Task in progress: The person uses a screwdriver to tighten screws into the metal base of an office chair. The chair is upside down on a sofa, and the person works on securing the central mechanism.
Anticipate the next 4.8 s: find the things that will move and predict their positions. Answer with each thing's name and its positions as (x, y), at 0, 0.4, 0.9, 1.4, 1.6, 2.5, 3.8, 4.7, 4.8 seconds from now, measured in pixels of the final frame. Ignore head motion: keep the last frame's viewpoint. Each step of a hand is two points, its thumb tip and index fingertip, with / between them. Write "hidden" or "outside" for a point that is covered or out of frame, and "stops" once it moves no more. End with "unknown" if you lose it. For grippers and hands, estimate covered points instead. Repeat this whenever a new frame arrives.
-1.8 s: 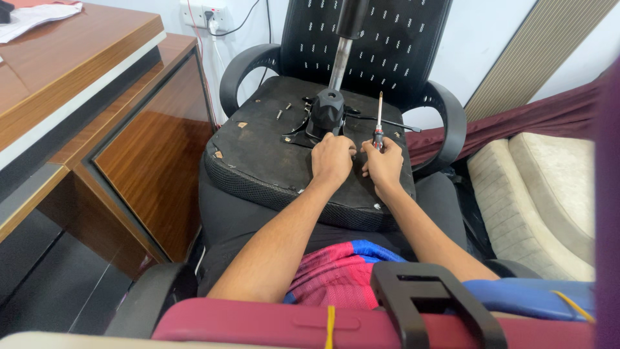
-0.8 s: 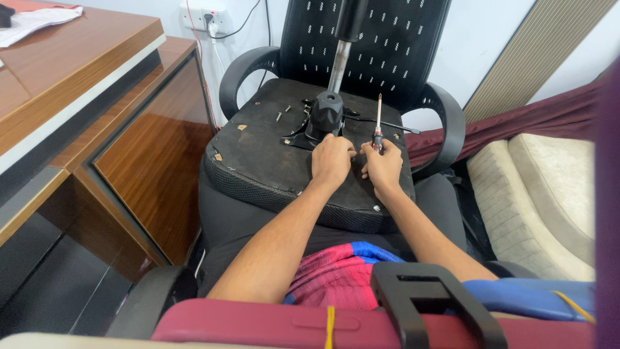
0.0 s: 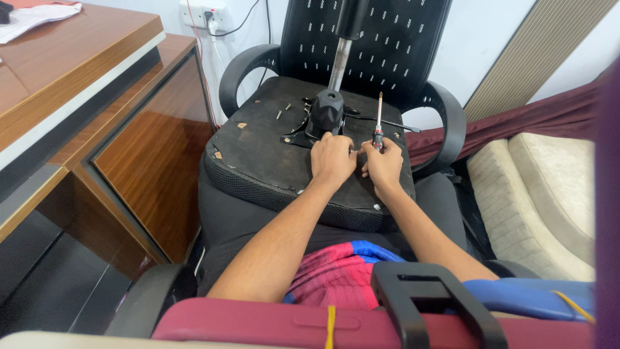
screwdriver with black and red handle: (378, 130) (378, 129) (380, 129) (382, 128) (380, 129) (369, 134) (372, 130) (398, 103) (397, 102)
right hand: (365, 144)/(365, 145) (365, 142)/(365, 145) (367, 137)/(366, 149) (372, 138)/(369, 145) (370, 140)/(368, 146) (356, 155)/(363, 140) (360, 149)/(372, 137) (402, 116)/(410, 111) (404, 115)/(417, 101)

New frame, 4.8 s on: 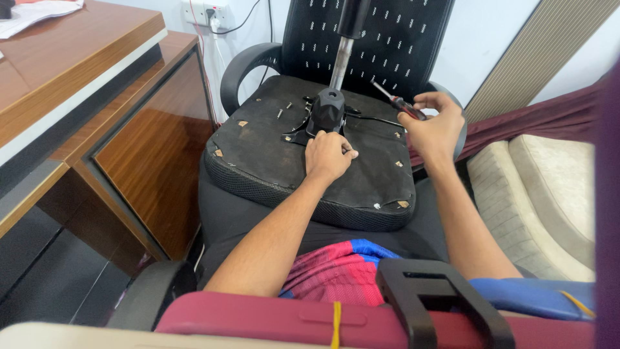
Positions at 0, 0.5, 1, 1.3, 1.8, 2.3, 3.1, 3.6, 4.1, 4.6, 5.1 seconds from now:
screwdriver with black and red handle: (397, 102) (388, 119) (382, 118) (379, 118) (373, 111) (371, 110) (371, 111) (372, 112) (370, 112) (372, 113) (399, 118)
right hand: (404, 115)/(418, 102) (392, 104)/(413, 90) (384, 100)/(401, 87) (378, 98)/(397, 86) (384, 85)/(384, 70) (379, 82)/(376, 59) (375, 86)/(377, 64) (381, 87)/(382, 57) (376, 90)/(374, 66) (375, 88)/(387, 69) (415, 96)/(430, 89)

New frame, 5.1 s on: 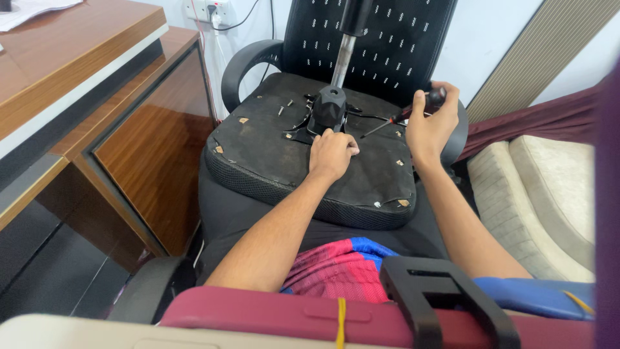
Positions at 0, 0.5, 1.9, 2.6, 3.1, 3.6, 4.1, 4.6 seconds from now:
screwdriver with black and red handle: (402, 115) (375, 141) (400, 125) stops
right hand: (419, 93)/(434, 86) (380, 147)/(394, 145) (399, 140)/(402, 126) stops

